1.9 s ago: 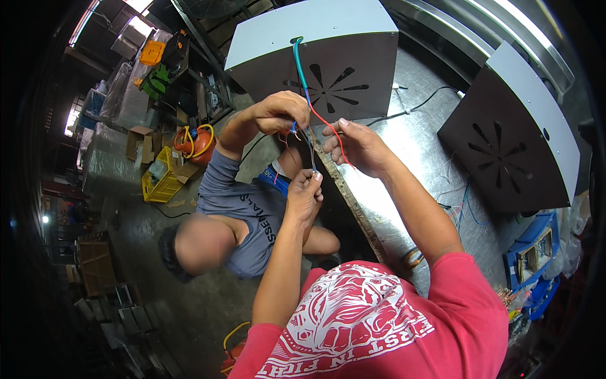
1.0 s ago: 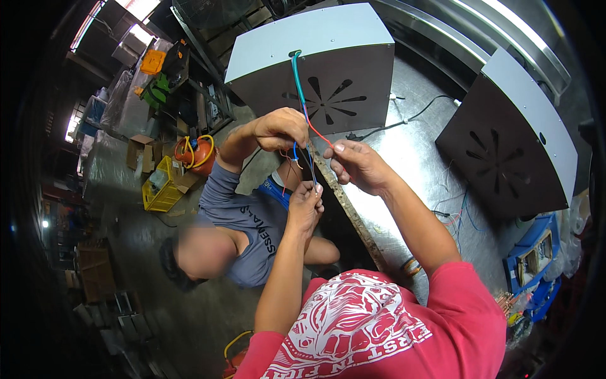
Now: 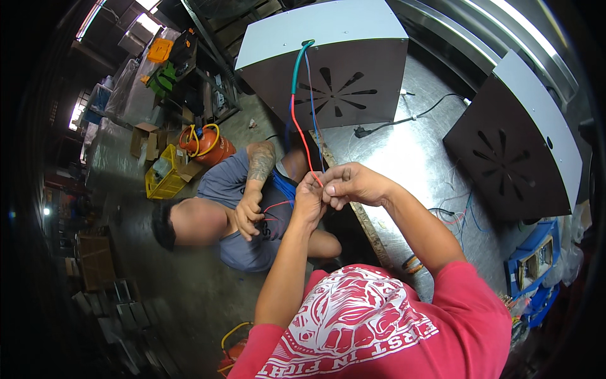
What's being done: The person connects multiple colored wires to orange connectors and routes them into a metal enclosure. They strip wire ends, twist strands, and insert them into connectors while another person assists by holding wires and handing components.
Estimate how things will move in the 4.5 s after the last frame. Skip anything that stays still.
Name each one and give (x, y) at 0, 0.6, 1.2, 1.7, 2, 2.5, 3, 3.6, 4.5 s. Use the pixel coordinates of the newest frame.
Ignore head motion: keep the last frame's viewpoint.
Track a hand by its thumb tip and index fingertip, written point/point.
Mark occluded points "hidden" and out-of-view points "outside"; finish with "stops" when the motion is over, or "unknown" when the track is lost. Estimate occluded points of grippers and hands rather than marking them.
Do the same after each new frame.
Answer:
red and blue wire bundle with green sleeve: (296, 118) (286, 116) (255, 88) (266, 86) (263, 87) (290, 90) (332, 96) (330, 101) (318, 109)
left hand: (324, 176)/(325, 175) (342, 175)/(340, 174) (342, 168)/(346, 170) (337, 165)/(341, 164) (336, 165)/(342, 165) (337, 171)/(336, 174) (333, 172)/(330, 173) (354, 169)/(352, 167) (344, 154)/(343, 162)
right hand: (326, 188)/(319, 188) (332, 161)/(328, 167) (258, 137)/(259, 137) (267, 112)/(287, 99) (239, 114)/(240, 112) (271, 109)/(267, 125) (351, 128)/(346, 131) (356, 144)/(357, 147) (341, 173)/(342, 179)

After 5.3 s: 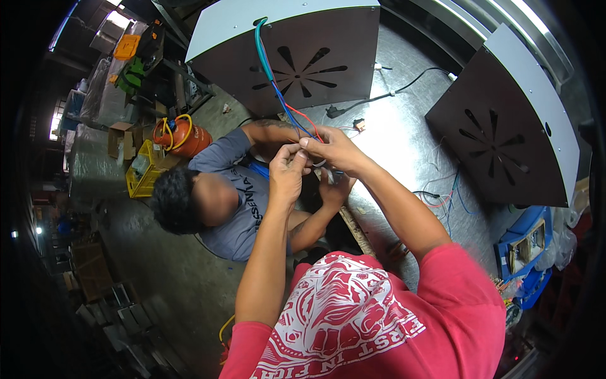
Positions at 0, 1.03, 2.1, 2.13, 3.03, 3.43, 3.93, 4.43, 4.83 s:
red and blue wire bundle with green sleeve: (279, 95) (291, 93) (322, 69) (323, 69) (307, 76) (312, 75) stops
left hand: (305, 151)/(306, 149) (318, 159)/(316, 159) (345, 145)/(341, 140) (346, 145)/(342, 140) (336, 184)/(334, 184) (331, 191)/(329, 188) (330, 186)/(327, 181) (339, 183)/(334, 176) (337, 187)/(333, 181)
right hand: (305, 143)/(302, 144) (315, 152)/(319, 151) (360, 104)/(363, 109) (362, 103)/(365, 108) (354, 118)/(360, 124) (356, 121)/(357, 125) (350, 125)/(353, 127) (347, 128)/(350, 131) (352, 124)/(351, 123)

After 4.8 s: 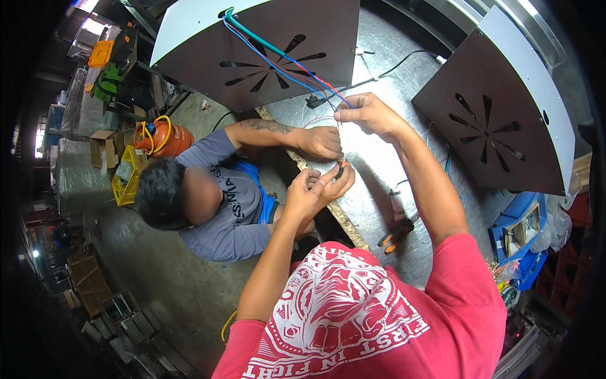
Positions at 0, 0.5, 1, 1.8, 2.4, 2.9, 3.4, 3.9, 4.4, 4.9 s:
red and blue wire bundle with green sleeve: (292, 63) (292, 63) (292, 60) (312, 57) (307, 55) (297, 60) (294, 62) (294, 63) (295, 64) (290, 62)
right hand: (335, 115)/(334, 114) (336, 116)/(337, 116) (340, 115)/(344, 117) (362, 103)/(363, 99) (360, 108)/(363, 106) (346, 115)/(349, 116) (339, 118)/(343, 120) (340, 118)/(344, 121) (339, 120)/(344, 123) (336, 120)/(337, 121)

